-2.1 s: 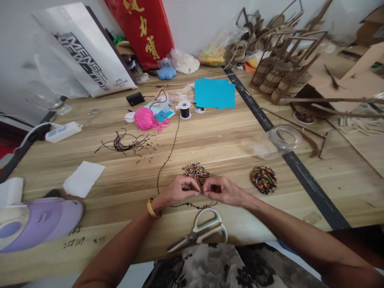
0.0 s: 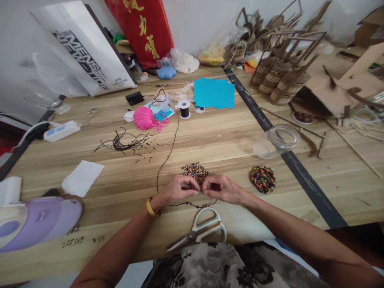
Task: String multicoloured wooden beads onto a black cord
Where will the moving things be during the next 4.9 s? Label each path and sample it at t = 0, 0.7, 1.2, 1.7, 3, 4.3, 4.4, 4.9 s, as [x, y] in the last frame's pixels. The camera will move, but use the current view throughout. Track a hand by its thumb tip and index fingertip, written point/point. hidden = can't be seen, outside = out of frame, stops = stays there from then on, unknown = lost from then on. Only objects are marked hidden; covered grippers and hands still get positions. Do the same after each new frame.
black cord with strung beads: [188, 203] [188, 203] [188, 203] [188, 203] [196, 206] [197, 207] [197, 208] [203, 200]
left hand: [200, 195]/[198, 193] [201, 196]/[199, 193] [203, 197]/[199, 194] [202, 195]/[197, 194] [204, 199]/[199, 199] [202, 195]/[200, 198] [201, 192]/[203, 193] [203, 202]/[207, 202]
right hand: [205, 194]/[206, 195] [205, 194]/[205, 196] [202, 197]/[206, 195] [207, 199]/[208, 198] [208, 187]/[209, 189] [208, 190]/[211, 190] [210, 193]/[211, 193] [218, 197]/[218, 196]

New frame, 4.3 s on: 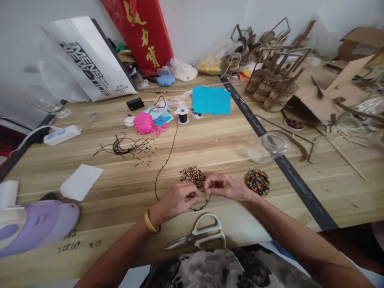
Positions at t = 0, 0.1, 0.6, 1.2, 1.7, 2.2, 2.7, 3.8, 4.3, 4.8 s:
black cord with strung beads: [194, 210] [194, 211] [200, 203] [190, 209] stops
left hand: [200, 198]/[197, 201] [198, 195]/[200, 196] [200, 205]/[204, 205] [200, 199]/[198, 199] [200, 196]/[195, 198] [198, 198]/[195, 200] [198, 197]/[195, 199] [197, 189]/[196, 190] [197, 187]/[196, 189] [193, 187]/[195, 188]
right hand: [205, 193]/[208, 194] [206, 196]/[208, 196] [214, 200]/[214, 198] [202, 193]/[205, 194] [201, 196]/[202, 195] [201, 196]/[203, 196] [201, 195]/[202, 197] [204, 186]/[206, 186] stops

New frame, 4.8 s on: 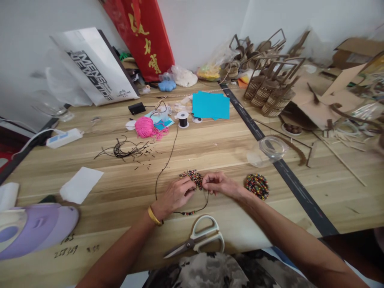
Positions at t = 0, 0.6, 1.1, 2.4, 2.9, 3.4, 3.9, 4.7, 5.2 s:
left hand: [193, 191]/[194, 191] [185, 186]/[186, 188] [178, 188]/[179, 190] [191, 189]/[192, 190] [193, 189]/[194, 191] [196, 191]/[196, 191] [195, 190]/[195, 191] stops

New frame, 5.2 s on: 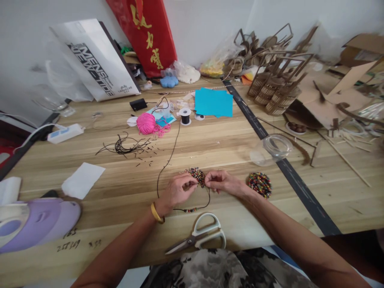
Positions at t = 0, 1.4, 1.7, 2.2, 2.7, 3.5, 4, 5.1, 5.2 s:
small wooden bead: [197, 184] [201, 188] [200, 188] [201, 189] [200, 191] stops
left hand: [196, 185]/[197, 186] [200, 188]/[201, 192] [199, 188]/[200, 191] [201, 193]/[200, 189] [201, 196]/[199, 192] stops
right hand: [205, 184]/[208, 186] [203, 189]/[205, 190] [203, 188]/[206, 190] [204, 191]/[207, 191] stops

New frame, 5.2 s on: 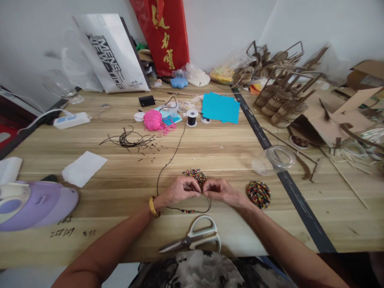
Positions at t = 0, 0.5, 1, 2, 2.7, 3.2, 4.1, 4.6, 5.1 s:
left hand: [201, 198]/[199, 193] [202, 197]/[200, 194] [202, 198]/[200, 195] [203, 197]/[201, 195] [202, 196]/[201, 195] [202, 196]/[201, 195] [205, 191]/[200, 194] [203, 190]/[200, 192] [205, 192]/[203, 203]
right hand: [203, 194]/[206, 196] [203, 195]/[206, 195] [203, 196]/[206, 197] [203, 194]/[206, 194] [204, 193]/[205, 192] [204, 196]/[206, 193] [206, 204]/[210, 198] [207, 195]/[208, 194] [214, 197]/[214, 194]

